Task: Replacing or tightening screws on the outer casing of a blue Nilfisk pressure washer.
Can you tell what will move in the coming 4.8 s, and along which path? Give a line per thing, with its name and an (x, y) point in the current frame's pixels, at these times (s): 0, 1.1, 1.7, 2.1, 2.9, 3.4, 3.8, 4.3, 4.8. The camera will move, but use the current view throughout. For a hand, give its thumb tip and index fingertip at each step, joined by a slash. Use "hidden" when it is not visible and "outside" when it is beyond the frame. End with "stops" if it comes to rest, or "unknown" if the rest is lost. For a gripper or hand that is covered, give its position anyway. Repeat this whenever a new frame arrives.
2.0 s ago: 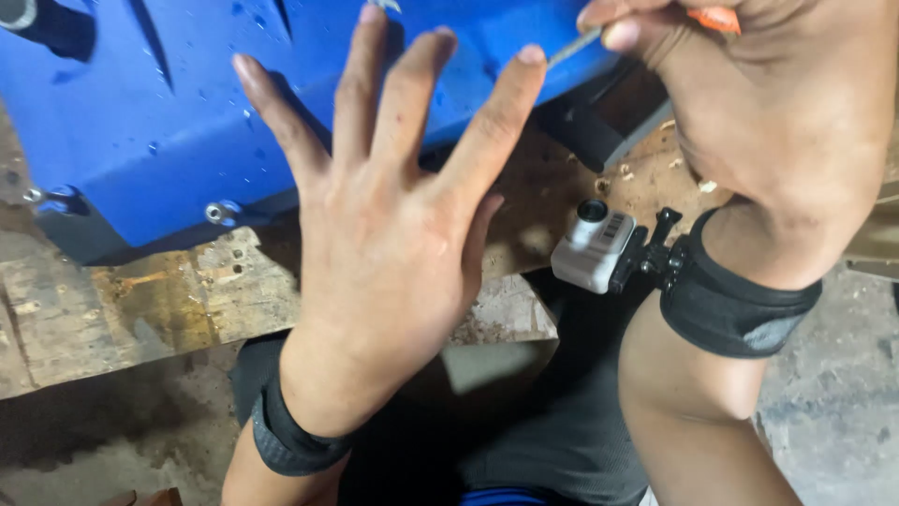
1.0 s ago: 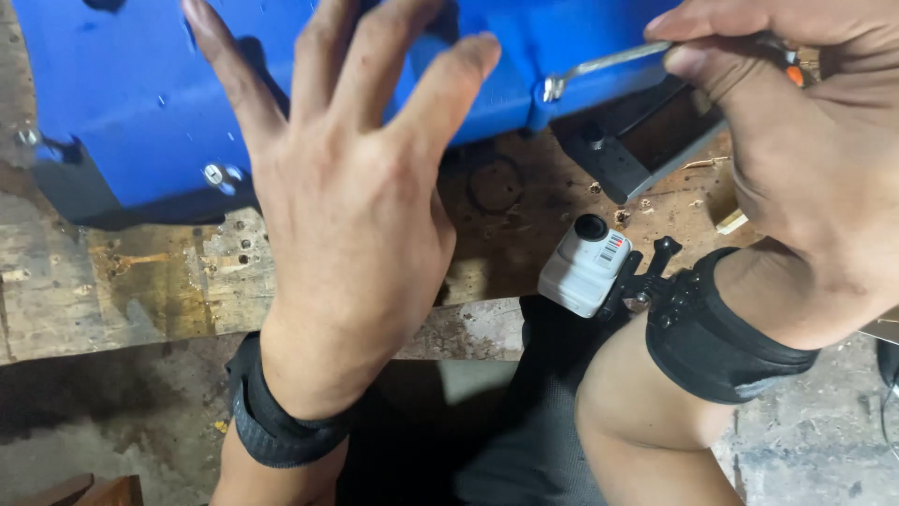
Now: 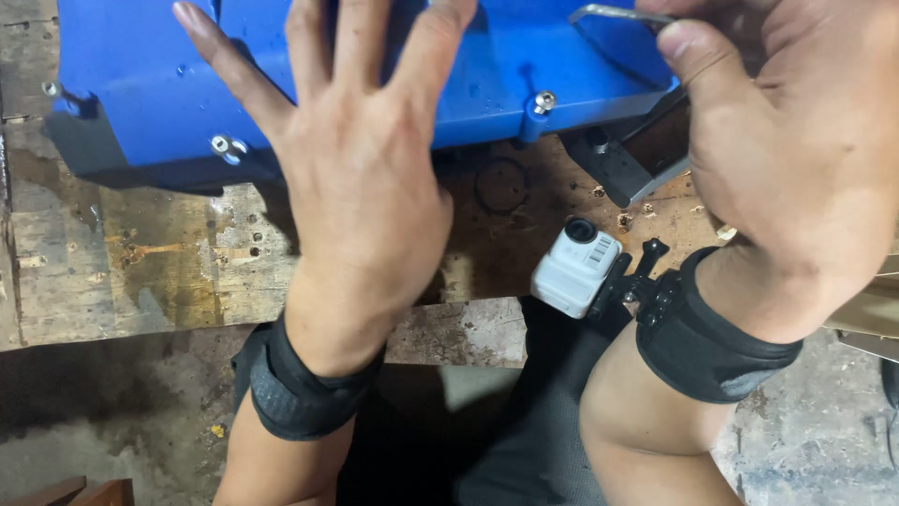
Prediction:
silver L-shaped hex key: (629, 15) (587, 70) (589, 74) (590, 77) (581, 97) (539, 162) (548, 121) (545, 109) (585, 93)
silver socket-head screw: (544, 101) (534, 111) hidden hidden hidden hidden hidden (516, 108) hidden
left hand: (378, 110)/outside (474, 175)/(532, 73) (479, 176)/(541, 89) (489, 176)/(543, 76) (496, 193)/(541, 83) (496, 184)/(525, 79) (484, 171)/(511, 70) (491, 174)/(501, 106) (493, 162)/(521, 76)
right hand: (680, 41)/(670, 14) (647, 88)/(656, 55) (637, 77)/(637, 62) (629, 84)/(629, 69) (594, 102)/(602, 51) (534, 186)/(559, 173) (555, 169)/(575, 176) (561, 145)/(572, 131) (620, 116)/(616, 96)

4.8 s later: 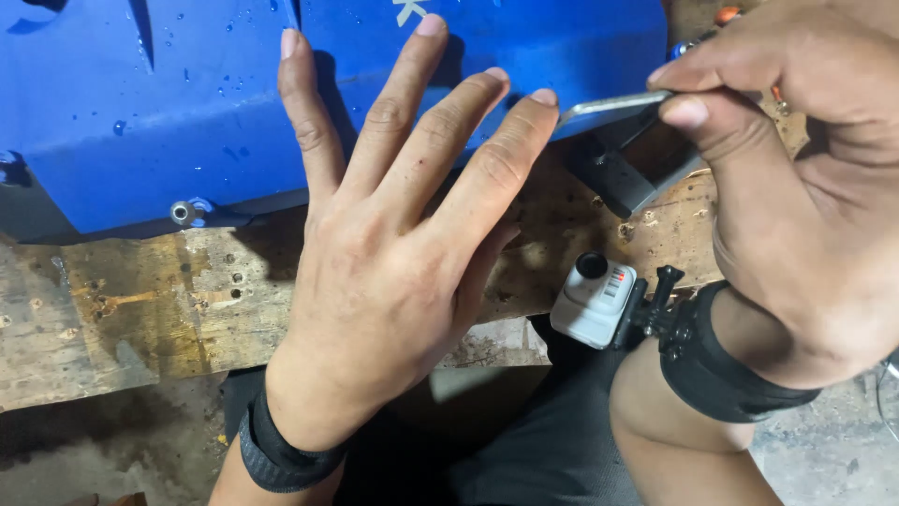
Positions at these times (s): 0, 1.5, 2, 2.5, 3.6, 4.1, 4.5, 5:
silver L-shaped hex key: (618, 103) hidden hidden (599, 117) (591, 164) (592, 122) (593, 91) (593, 57)
left hand: (500, 195)/(539, 94) (511, 193)/(548, 90) (514, 188)/(540, 88) (533, 205)/(562, 97) (502, 204)/(544, 109) (522, 202)/(541, 51) (516, 201)/(554, 69) (516, 204)/(561, 70)

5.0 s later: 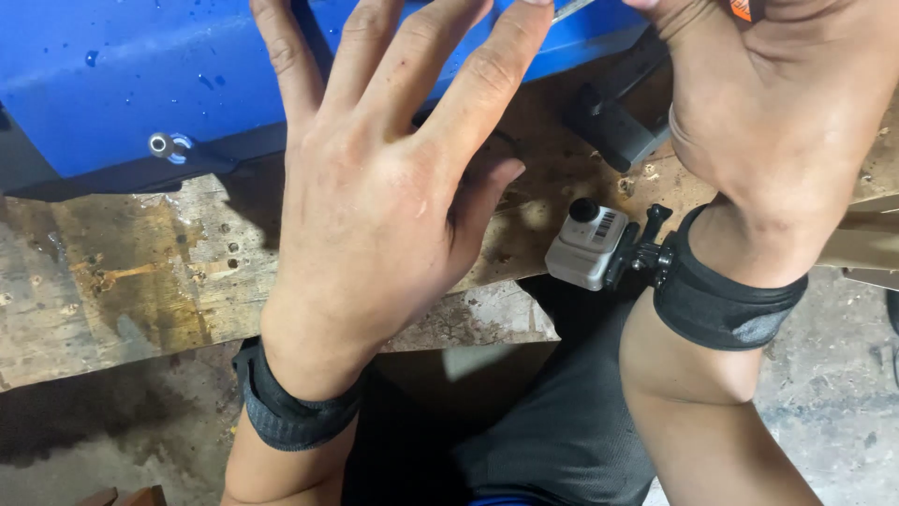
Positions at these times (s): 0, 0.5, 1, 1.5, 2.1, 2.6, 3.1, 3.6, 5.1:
silver L-shaped hex key: (575, 7) (591, 9) (600, 11) (600, 8) (588, 61) (525, 116) (522, 91) (505, 96) (598, 1)
left hand: (503, 162)/(536, 4) (504, 162)/(549, 14) (508, 160)/(542, 26) (505, 158)/(553, 22) (507, 155)/(540, 31) (484, 149)/(484, 59) (477, 162)/(479, 63) (470, 150)/(479, 69) (492, 146)/(510, 40)
right hand: outside (762, 1)/outside (658, 80)/(656, 79) (747, 5)/(741, 7) (624, 77)/(619, 23) (526, 152)/(521, 98) (505, 177)/(522, 138) (459, 202)/(490, 142) (771, 82)/(780, 66)

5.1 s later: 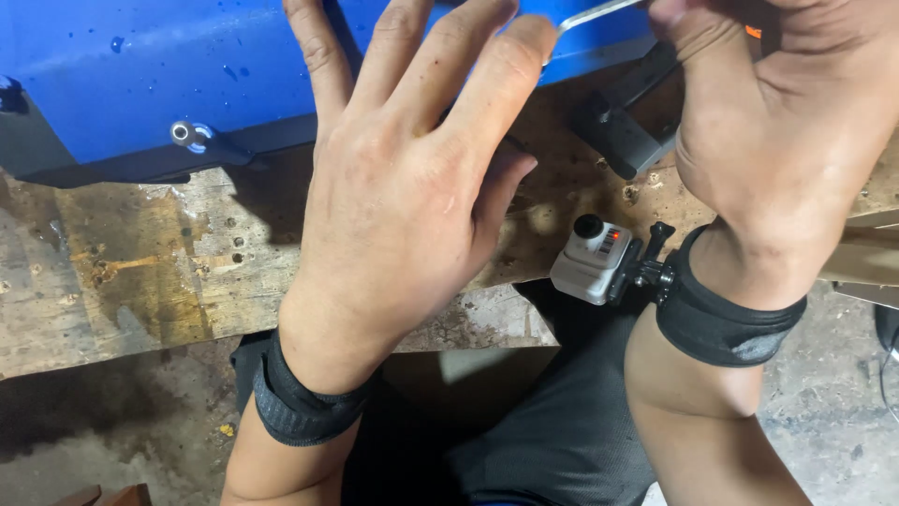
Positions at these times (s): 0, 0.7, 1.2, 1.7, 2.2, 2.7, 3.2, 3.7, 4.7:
silver L-shaped hex key: (601, 11) hidden hidden (564, 88) (536, 98) (549, 75) (632, 19) (600, 16) (591, 24)
left hand: (505, 148)/(528, 45) (504, 152)/(550, 36) (510, 147)/(540, 40) (514, 154)/(531, 18) (506, 150)/(532, 14) (497, 146)/(529, 16) (499, 161)/(546, 3) (501, 171)/(565, 23) (504, 169)/(563, 26)

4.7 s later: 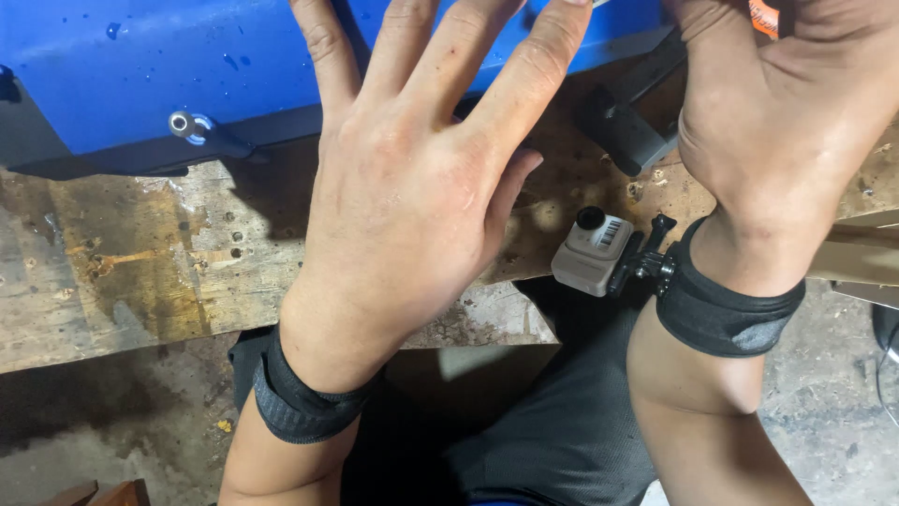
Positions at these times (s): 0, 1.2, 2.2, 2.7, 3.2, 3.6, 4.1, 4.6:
silver L-shaped hex key: (598, 3) hidden (531, 94) (626, 30) (595, 13) (596, 12) (557, 80) (542, 86)
left hand: (507, 153)/outside (505, 150)/(564, 22) (500, 151)/(530, 6) (488, 164)/(553, 5) (486, 168)/(558, 11) (486, 165)/(560, 9) (489, 149)/(533, 18) (480, 159)/(515, 18)

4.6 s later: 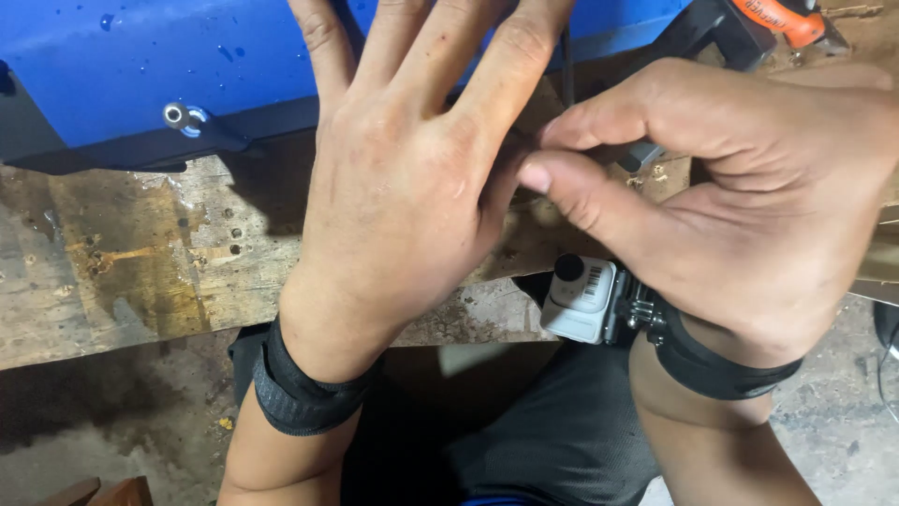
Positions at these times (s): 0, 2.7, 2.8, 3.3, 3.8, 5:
silver L-shaped hex key: (567, 73) hidden hidden hidden hidden (602, 38)
left hand: (498, 149)/(541, 2) (503, 147)/outside (506, 146)/outside (512, 137)/(584, 8) (512, 135)/(579, 18) (496, 143)/outside

